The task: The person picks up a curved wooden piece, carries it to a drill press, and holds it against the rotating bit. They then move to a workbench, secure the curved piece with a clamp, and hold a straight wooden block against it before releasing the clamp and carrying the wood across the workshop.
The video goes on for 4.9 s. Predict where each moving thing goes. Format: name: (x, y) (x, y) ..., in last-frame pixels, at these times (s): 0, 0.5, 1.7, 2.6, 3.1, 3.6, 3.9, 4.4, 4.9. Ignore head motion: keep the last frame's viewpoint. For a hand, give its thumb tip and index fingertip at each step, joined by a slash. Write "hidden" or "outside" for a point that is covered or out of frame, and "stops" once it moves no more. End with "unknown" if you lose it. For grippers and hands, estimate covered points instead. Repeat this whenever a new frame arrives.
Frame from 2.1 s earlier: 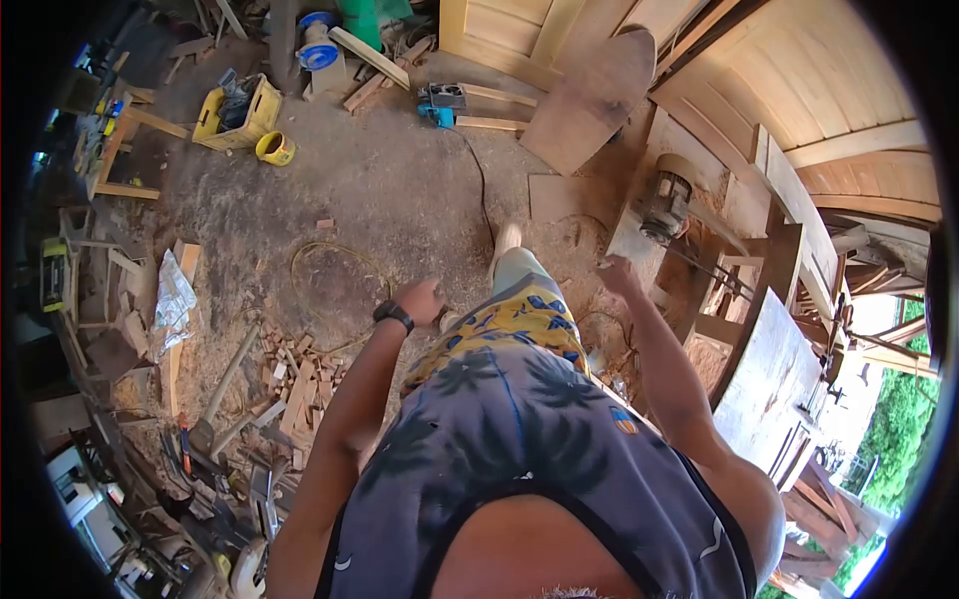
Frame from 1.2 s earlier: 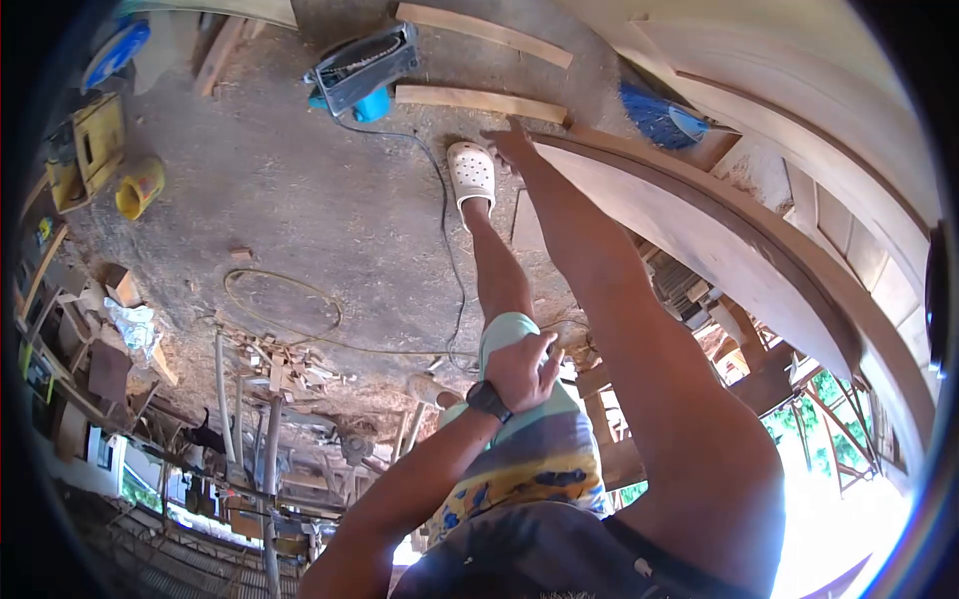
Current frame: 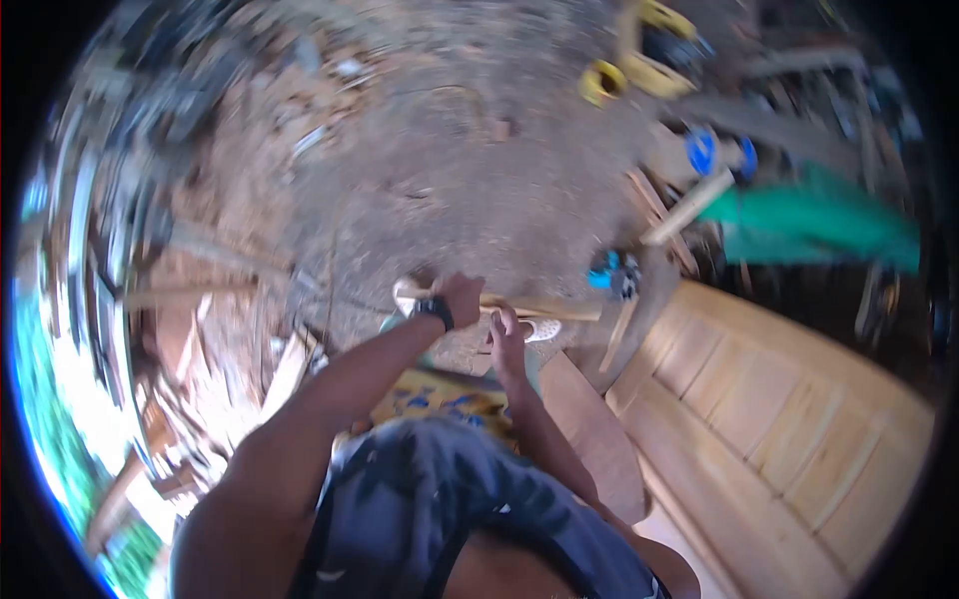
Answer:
straight pale wooden block: (517, 305) (234, 366) hidden (178, 486) (153, 487) (118, 461) (103, 441) (110, 449) (115, 430)
curved reddish-brown wooden strip: hidden hidden (113, 429) (114, 424) (120, 425) (124, 438) (117, 449) (131, 426) (132, 421)
left hand: (473, 309)/(479, 282) (253, 388)/(256, 392) (261, 409)/(271, 411) (176, 480)/(180, 481) (151, 483)/(154, 484) (121, 462)/(120, 460) (114, 445)/(109, 441) (135, 433)/(130, 426) (131, 423)/(129, 416)
right hand: (494, 317)/(499, 304) (310, 281)/(316, 270) (162, 379)/(164, 373) (126, 413)/(126, 406) (126, 416)/(125, 414) (123, 428)/(120, 422) (105, 454)/(102, 446) (110, 452)/(108, 447) (105, 441)/(104, 438)

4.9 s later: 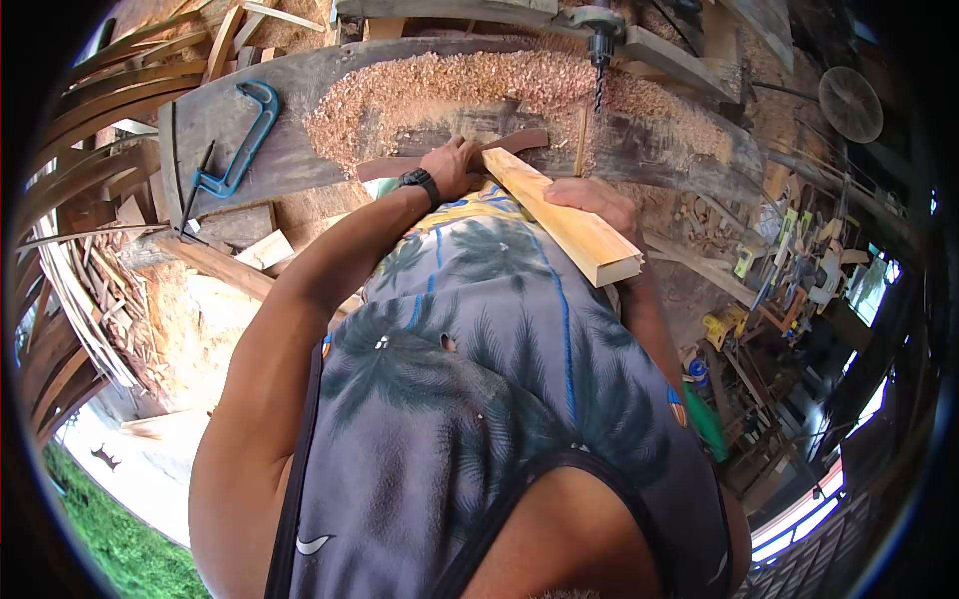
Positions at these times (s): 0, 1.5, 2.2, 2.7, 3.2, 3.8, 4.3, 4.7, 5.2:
straight pale wooden block: (557, 213) (569, 193) (535, 167) (386, 129) (455, 219) (459, 243) (445, 243) (419, 237) (412, 225)
curved reddish-brown wooden strip: (457, 156) (463, 156) (443, 157) (476, 158) (470, 160) (468, 159) (474, 161) (470, 161) (483, 158)
small dark pencil: hidden hidden hidden (598, 237) (580, 245) (575, 218) (537, 210) (493, 200) (488, 174)
left hand: (478, 175)/(478, 149) (501, 151)/(495, 140) (510, 169)/(512, 147) (465, 162)/(466, 150) (472, 178)/(474, 157) (470, 177)/(471, 150) (467, 173)/(472, 152) (460, 175)/(470, 154) (479, 174)/(483, 165)
right hand: (562, 220)/(558, 196) (593, 178)/(595, 142) (615, 179)/(622, 146) (607, 241)/(599, 222) (591, 251)/(583, 233) (580, 218)/(572, 204) (546, 214)/(537, 203) (502, 202)/(497, 198) (489, 175)/(494, 163)

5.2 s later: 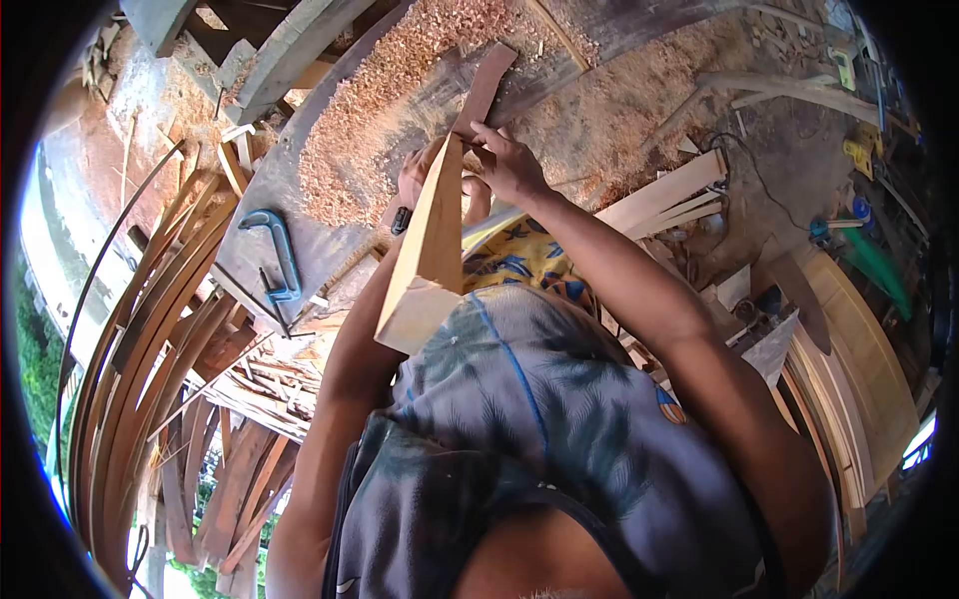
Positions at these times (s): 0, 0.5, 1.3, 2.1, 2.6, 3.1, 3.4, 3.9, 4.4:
straight pale wooden block: (430, 247) (452, 233) (484, 234) (400, 212) (378, 196) (403, 198) (396, 196) (399, 195) (411, 200)
right hand: (475, 145)/(474, 127) (475, 140)/(475, 120) (472, 141)/(475, 134) (477, 152)/(481, 146) (465, 146)/(477, 151) (466, 142)/(471, 141) (466, 142)/(467, 144) (467, 144)/(473, 143) (471, 136)/(473, 138)

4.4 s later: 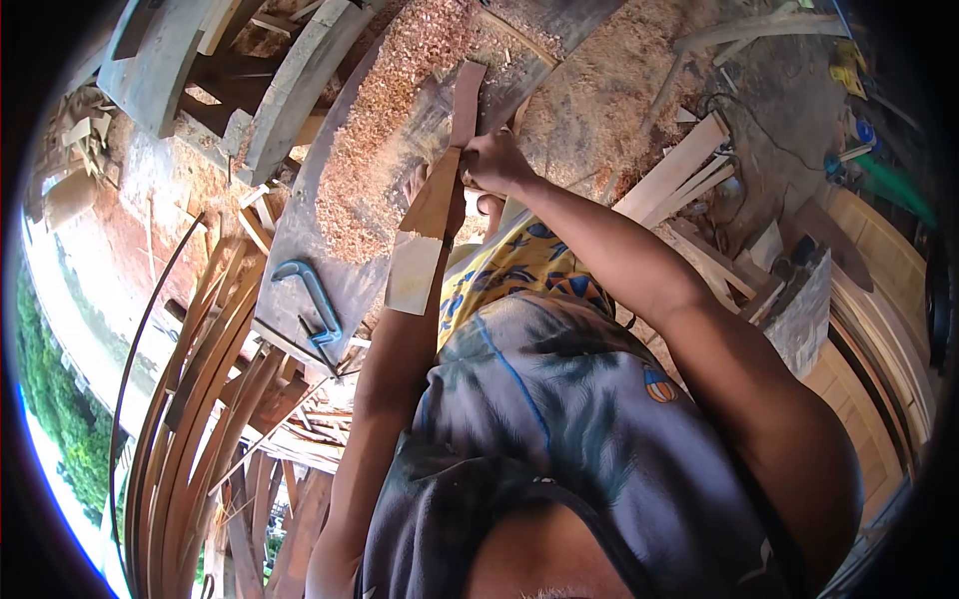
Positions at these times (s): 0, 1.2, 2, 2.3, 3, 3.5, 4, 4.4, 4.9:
straight pale wooden block: (426, 225) (325, 117) (314, 215) stops
curved reddish-brown wooden strip: (458, 144) (452, 163) (452, 163) (451, 165) (486, 73) (493, 33) (500, 34) stops
left hand: (459, 164)/(453, 150) (378, 221)/(369, 226) (365, 284)/(366, 294) (411, 253)/(429, 258) (409, 141)/(422, 140) (408, 82)/(421, 78) (414, 86)/(427, 81) (427, 67)/(445, 66) (434, 61)/(451, 61)
right hand: (463, 152)/(466, 153) (613, 163)/(617, 163) (594, 118)/(595, 124) (500, 65)/(499, 46) outside outside stops

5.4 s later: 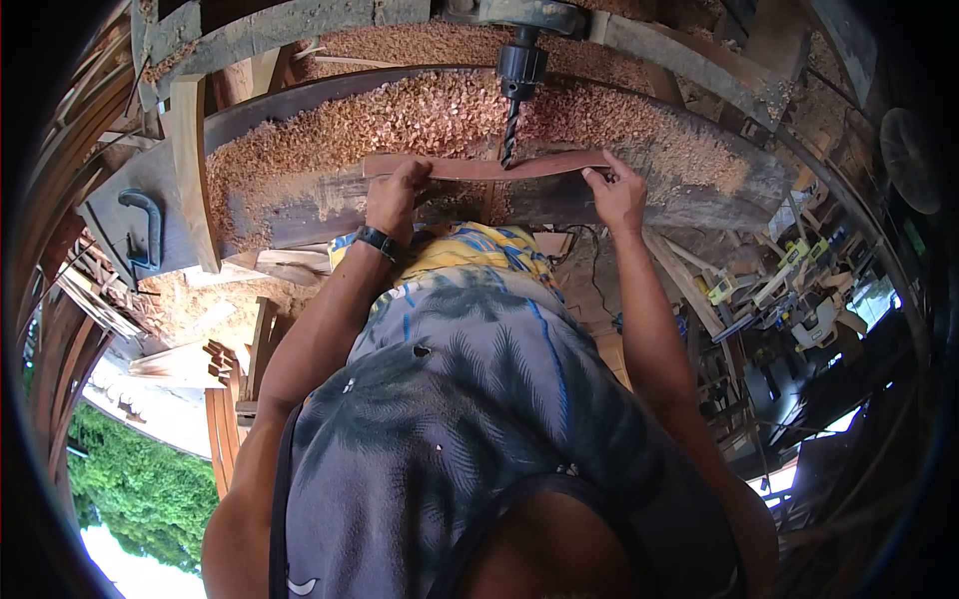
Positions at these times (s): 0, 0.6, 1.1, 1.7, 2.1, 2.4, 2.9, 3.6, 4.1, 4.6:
curved reddish-brown wooden strip: (485, 169) (486, 169) (486, 168) (480, 168) (472, 169) (467, 169) (476, 167) (468, 170) (433, 174) (405, 180)
small dark pencil: (605, 175) (605, 174) (604, 175) (600, 175) (594, 175) (589, 173) (598, 175) (592, 177) (556, 176) (530, 177)
left hand: (419, 160)/(429, 165) (418, 160)/(429, 163) (418, 160)/(428, 163) (411, 160)/(422, 163) (401, 163)/(413, 163) (395, 164)/(407, 165) (408, 159)/(416, 159) (394, 163)/(404, 164) (344, 173)/(357, 169) (312, 183)/(325, 176)
right hand: (588, 168)/(606, 151) (588, 168)/(605, 150) (587, 167)/(604, 150) (581, 168)/(599, 150) (577, 168)/(594, 150) (572, 166)/(591, 146) (579, 167)/(597, 149) (571, 171)/(592, 152) (535, 171)/(557, 150) (507, 175)/(529, 154)

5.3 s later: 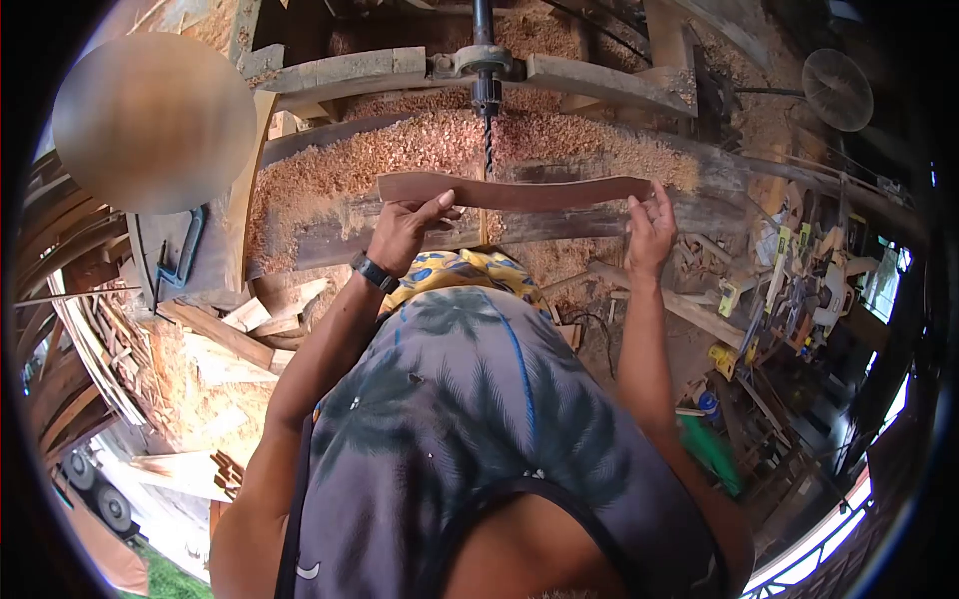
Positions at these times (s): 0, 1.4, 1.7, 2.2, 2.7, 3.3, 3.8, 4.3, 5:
curved reddish-brown wooden strip: (515, 195) (244, 469) (190, 446) (85, 302) (99, 253) (93, 279) (99, 139) hidden hidden
left hand: (444, 192)/(452, 199) (257, 492)/(257, 485) (207, 466)/(210, 458) (172, 444)/(178, 439) (118, 390)/(124, 387) (40, 311)/(39, 301) (40, 256)/(43, 246) (37, 257)/(40, 255) (68, 199)/(72, 200)
right hand: (629, 194)/(641, 177) (240, 464)/(241, 447) (178, 443)/(184, 441) (83, 311)/(93, 299) (92, 257)/(109, 255) (87, 279)/(100, 280) (91, 149)/(104, 157) unknown

